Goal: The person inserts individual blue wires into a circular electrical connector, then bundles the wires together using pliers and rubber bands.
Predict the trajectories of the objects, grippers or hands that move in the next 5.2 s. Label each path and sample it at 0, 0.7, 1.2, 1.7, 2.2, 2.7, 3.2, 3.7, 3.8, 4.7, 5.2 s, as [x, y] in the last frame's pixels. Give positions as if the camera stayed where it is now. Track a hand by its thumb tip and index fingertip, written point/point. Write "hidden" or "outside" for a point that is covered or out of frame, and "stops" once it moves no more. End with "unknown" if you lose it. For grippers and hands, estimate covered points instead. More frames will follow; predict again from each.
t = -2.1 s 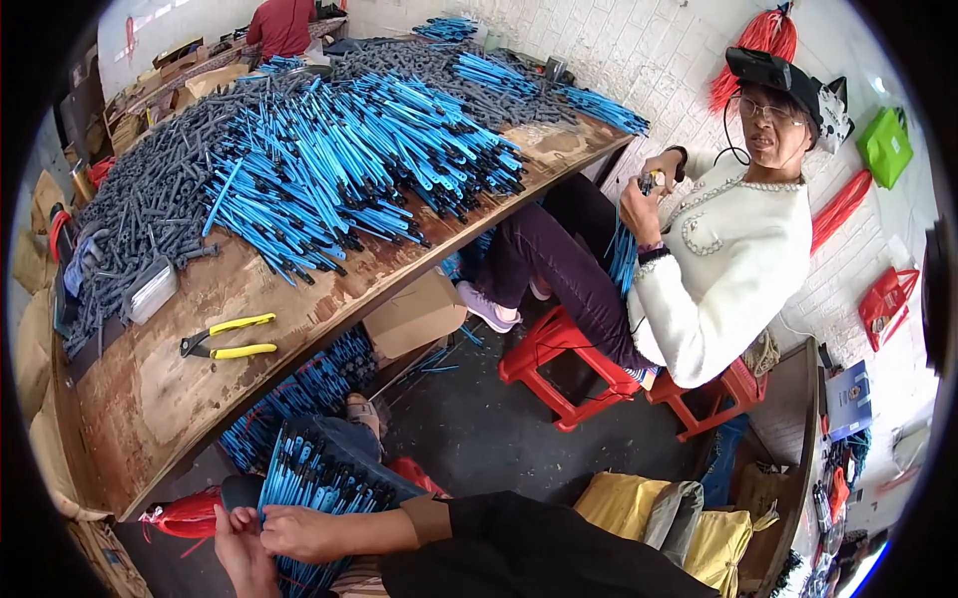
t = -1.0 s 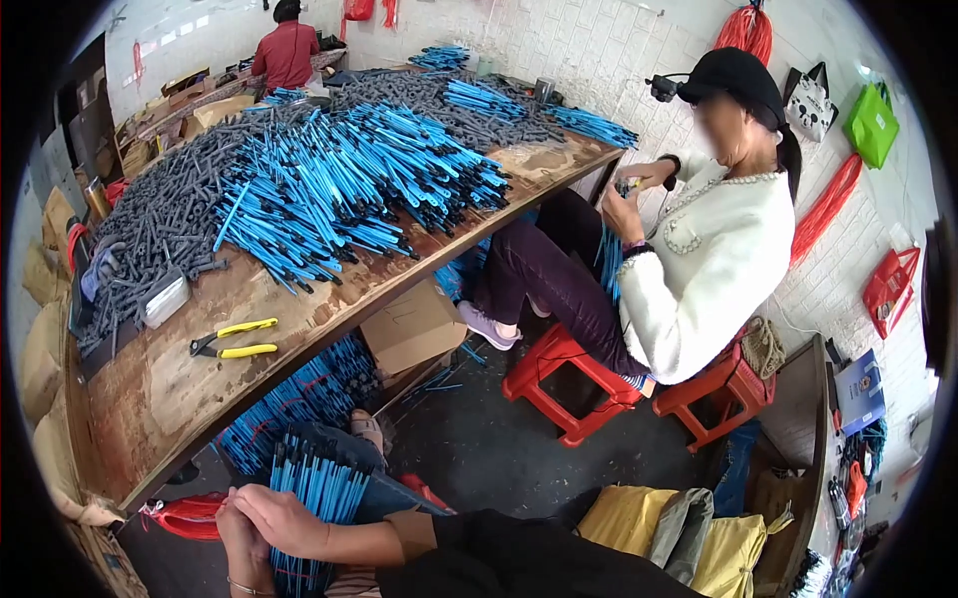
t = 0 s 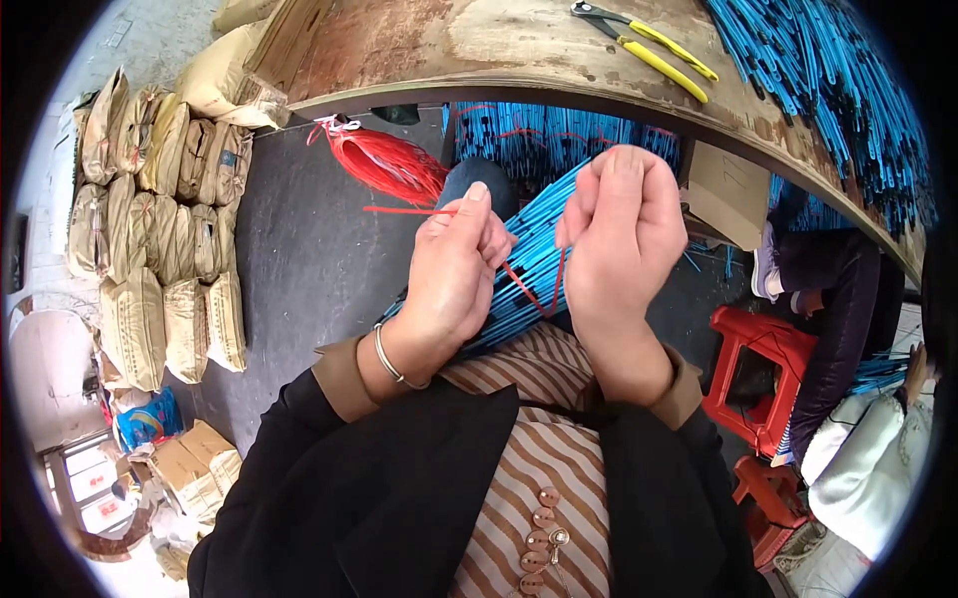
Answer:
large bundle of blue rods with black tips: [521, 269] [557, 236] [551, 243] [559, 251] [570, 254] [572, 253] [573, 257] [551, 249] [546, 246] [582, 247] [587, 246]
red tying string: [531, 296] [529, 257] [519, 246] [527, 275] [520, 281] [522, 283] [521, 279] [551, 268] [542, 277] [511, 290] [535, 261]
left hand: [476, 181]/[480, 234] [519, 211]/[515, 253] [553, 300]/[547, 297] [527, 264]/[521, 288] [520, 255]/[505, 282] [512, 250]/[499, 272] [522, 265]/[509, 279] [552, 274]/[534, 298] [557, 281]/[553, 297] [522, 285]/[517, 296] [500, 290]/[505, 283]
right hand: [597, 166]/[570, 182] [517, 142]/[525, 160] [579, 248]/[583, 273] [699, 130]/[733, 87] [855, 208]/[864, 227] [886, 248]/[876, 241] [806, 204]/[808, 192] [556, 189]/[563, 175] [559, 198]/[566, 183] [537, 316]/[546, 313] [531, 285]/[537, 259]

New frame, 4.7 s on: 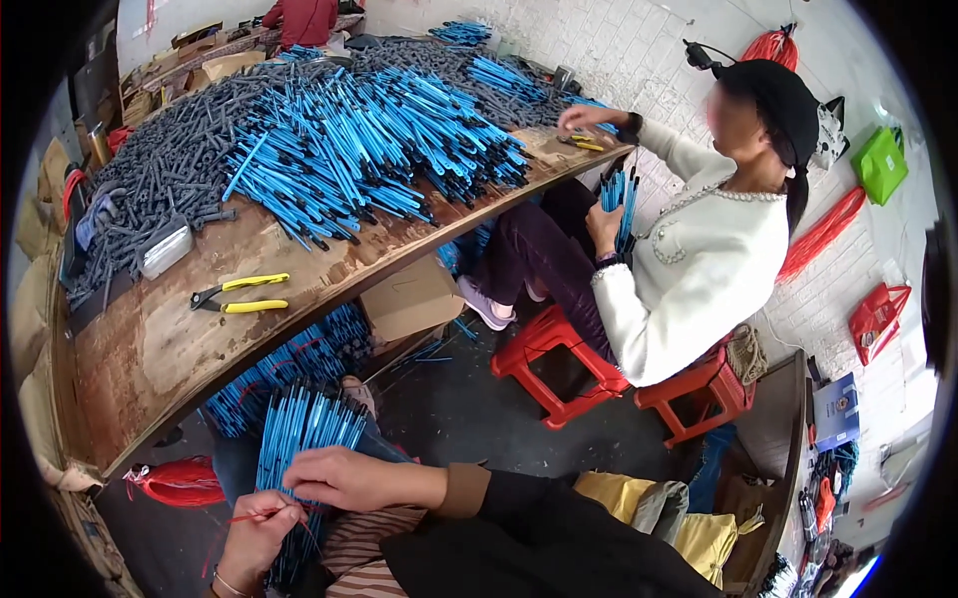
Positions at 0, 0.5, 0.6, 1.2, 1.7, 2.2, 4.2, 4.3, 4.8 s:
large bundle of blue rods with black tips: [299, 463] [305, 458] [303, 456] [303, 461] [304, 448] [276, 469] [290, 440] [294, 434] [302, 425]
red tying string: [292, 519] [287, 493] [287, 494] [296, 503] [280, 504] [304, 506] [284, 492] [291, 485] [298, 489]
left hand: [296, 511]/[297, 519] [286, 523]/[283, 518] [285, 520]/[281, 517] [277, 508]/[274, 510] [271, 505]/[262, 506] [287, 508]/[290, 516] [270, 496]/[269, 497] [270, 496]/[269, 497] [278, 502]/[284, 500]
right hand: [313, 522]/[318, 515] [301, 506]/[288, 490] [298, 504]/[285, 489] [319, 499]/[320, 494] [288, 479]/[292, 499] [314, 491]/[316, 506] [273, 495]/[285, 496] [274, 494]/[286, 495] [287, 474]/[298, 487]

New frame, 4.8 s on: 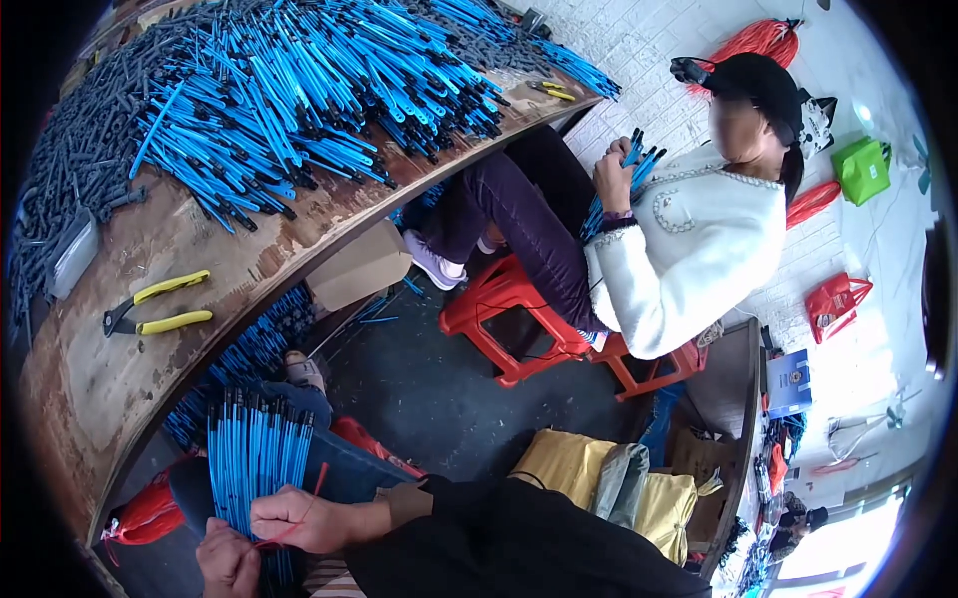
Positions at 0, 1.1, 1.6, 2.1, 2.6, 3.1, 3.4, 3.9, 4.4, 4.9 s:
large bundle of blue rods with black tips: [257, 475] [254, 503] [224, 540] [214, 546] [221, 546] [225, 548] [226, 554] [226, 554] [226, 554] [262, 519]
red tying string: [272, 540] [248, 557] [261, 554] [258, 557] [238, 541] [241, 542] [244, 549] [247, 543] [251, 538] [253, 533]
left hand: [255, 553]/[261, 550] [240, 553]/[246, 549] [266, 558]/[269, 555] [266, 567]/[254, 553] [236, 540]/[224, 538] [232, 540]/[226, 549] [224, 540]/[186, 496] [322, 477]/[196, 410] [380, 475]/[361, 401] [227, 508]/[233, 470]
right hand: [256, 526]/[270, 533] [265, 554]/[271, 544] [297, 555]/[270, 548] [261, 536]/[242, 532] [248, 530]/[238, 523] [270, 525]/[271, 522] [281, 500]/[258, 477] [183, 339]/[178, 297] [259, 259]/[265, 210] [326, 533]/[307, 508]

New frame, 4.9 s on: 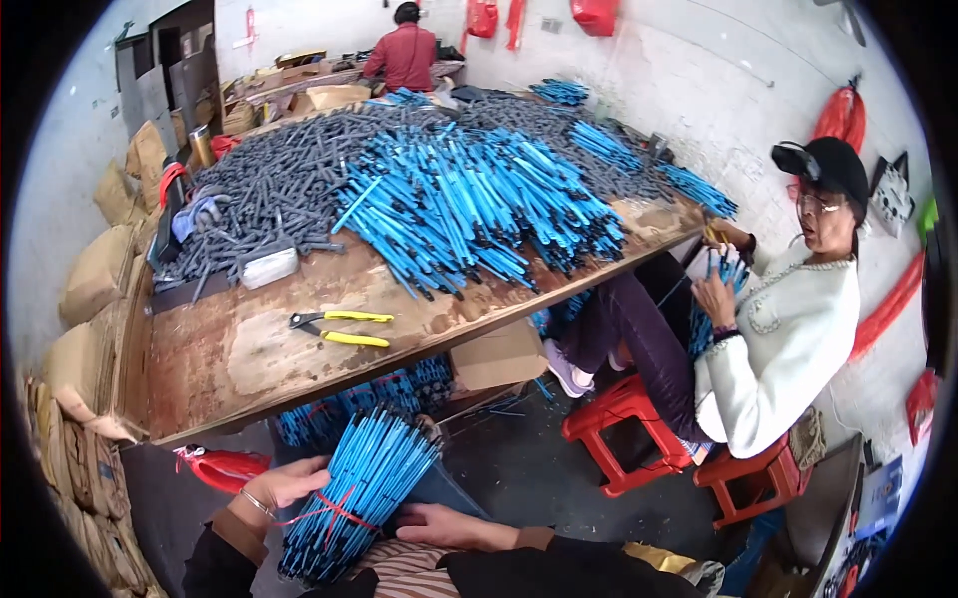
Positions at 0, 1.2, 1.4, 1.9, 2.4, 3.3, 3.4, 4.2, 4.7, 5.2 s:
large bundle of blue rods with black tips: [356, 490] [187, 242] [171, 245] [152, 371] [230, 557] [276, 515] stops
red tying string: [335, 508] [210, 327] [202, 316] [157, 412] [216, 560] [224, 522] [224, 522] hidden hidden hidden
left hand: [329, 477]/[343, 464] [192, 335]/[144, 268] [172, 321]/[135, 260] [107, 409]/[108, 376] [201, 562]/[210, 557] [357, 582]/[357, 588] [340, 582]/[342, 587] [313, 591]/[308, 590] [296, 590]/[293, 590] [294, 583]/[295, 585]
right hand: [398, 532]/[391, 514] [203, 335]/[206, 271] [182, 333]/[188, 268] [139, 395]/[132, 340] [316, 543]/[289, 531] [308, 542]/[282, 531] [302, 536]/[276, 526] [413, 474]/[405, 469] [415, 476]/[407, 471] [404, 480]/[397, 474]

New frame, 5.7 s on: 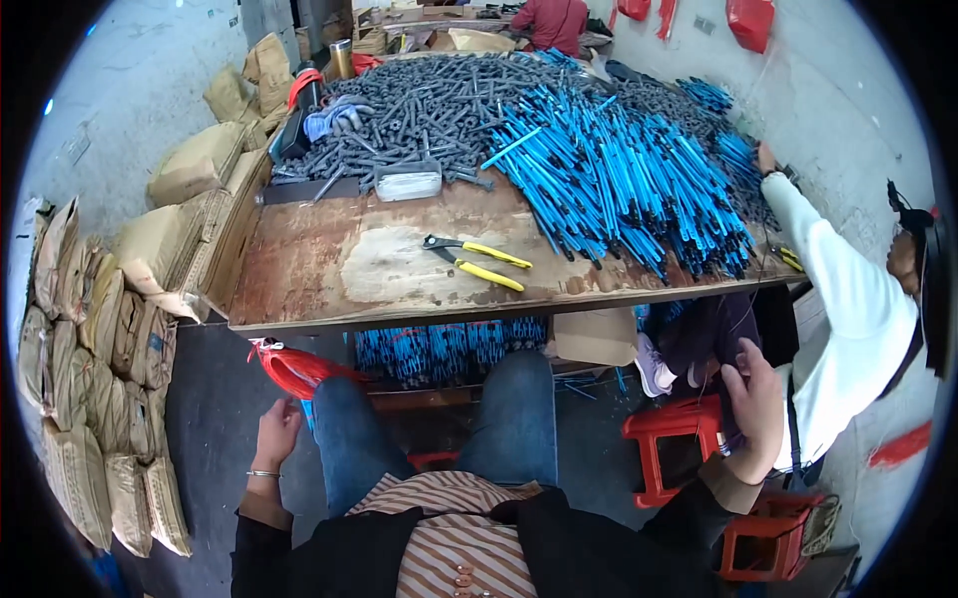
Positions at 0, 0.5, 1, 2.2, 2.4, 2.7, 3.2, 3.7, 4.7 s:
small bunch of hinged blue rods: hidden hidden hidden [522, 16] [389, 148] [409, 228] [387, 302] [409, 282] [406, 276]
left hand: [298, 417]/[292, 401] [373, 305]/[370, 277] [379, 276]/[373, 254] [420, 244]/[413, 224] [374, 202]/[386, 192] [389, 200]/[395, 187] [374, 291]/[385, 282] [387, 257]/[396, 252] [395, 257]/[404, 253]
right hand: [726, 372]/[738, 344] [740, 583]/[744, 578] [611, 165]/[613, 165] [542, 42]/[549, 35] [418, 163]/[421, 164] [422, 242]/[422, 247] [652, 161]/[655, 160] [657, 119]/[664, 115] [608, 145]/[619, 151]

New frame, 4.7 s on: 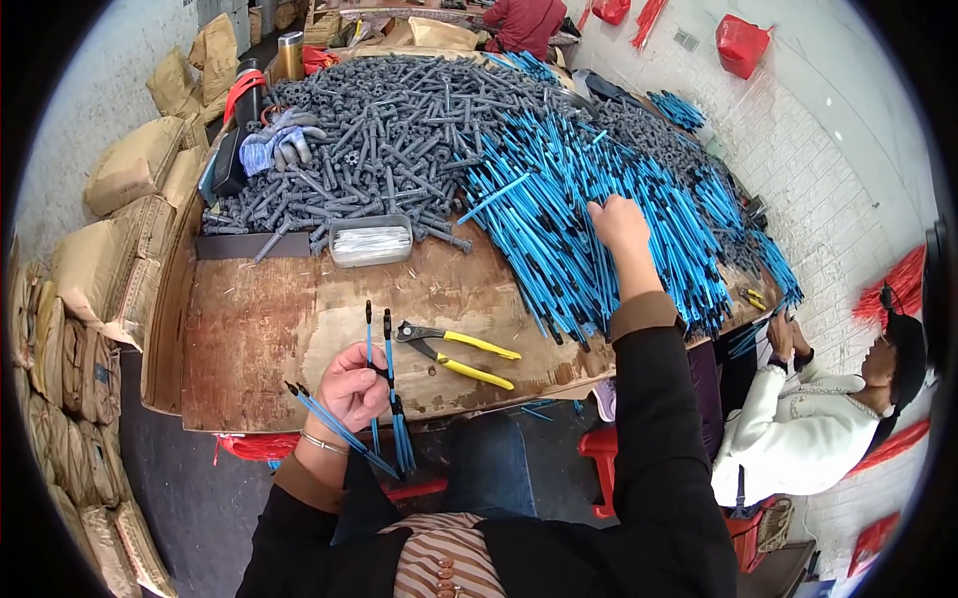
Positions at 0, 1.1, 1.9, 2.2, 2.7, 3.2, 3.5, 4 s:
small bunch of hinged blue rods: [383, 392] [399, 364] [370, 395] [370, 396] [367, 398] [367, 400] [366, 408] [374, 404]
hinged blue rod with black tips: hidden hidden hidden [470, 230] [407, 296] stops
left hand: [367, 369]/[377, 362] [382, 349]/[376, 322] [360, 394]/[363, 376] [345, 371]/[356, 356] [345, 363]/[353, 353] [346, 370]/[352, 360] [343, 377]/[351, 365] [355, 382]/[362, 363]
right hand: [598, 199]/[608, 203] [452, 383]/[457, 384] [605, 217]/[615, 222] [515, 264]/[524, 258] [603, 274]/[611, 275] [596, 257]/[611, 254] [594, 251]/[610, 259] [413, 403]/[441, 407]

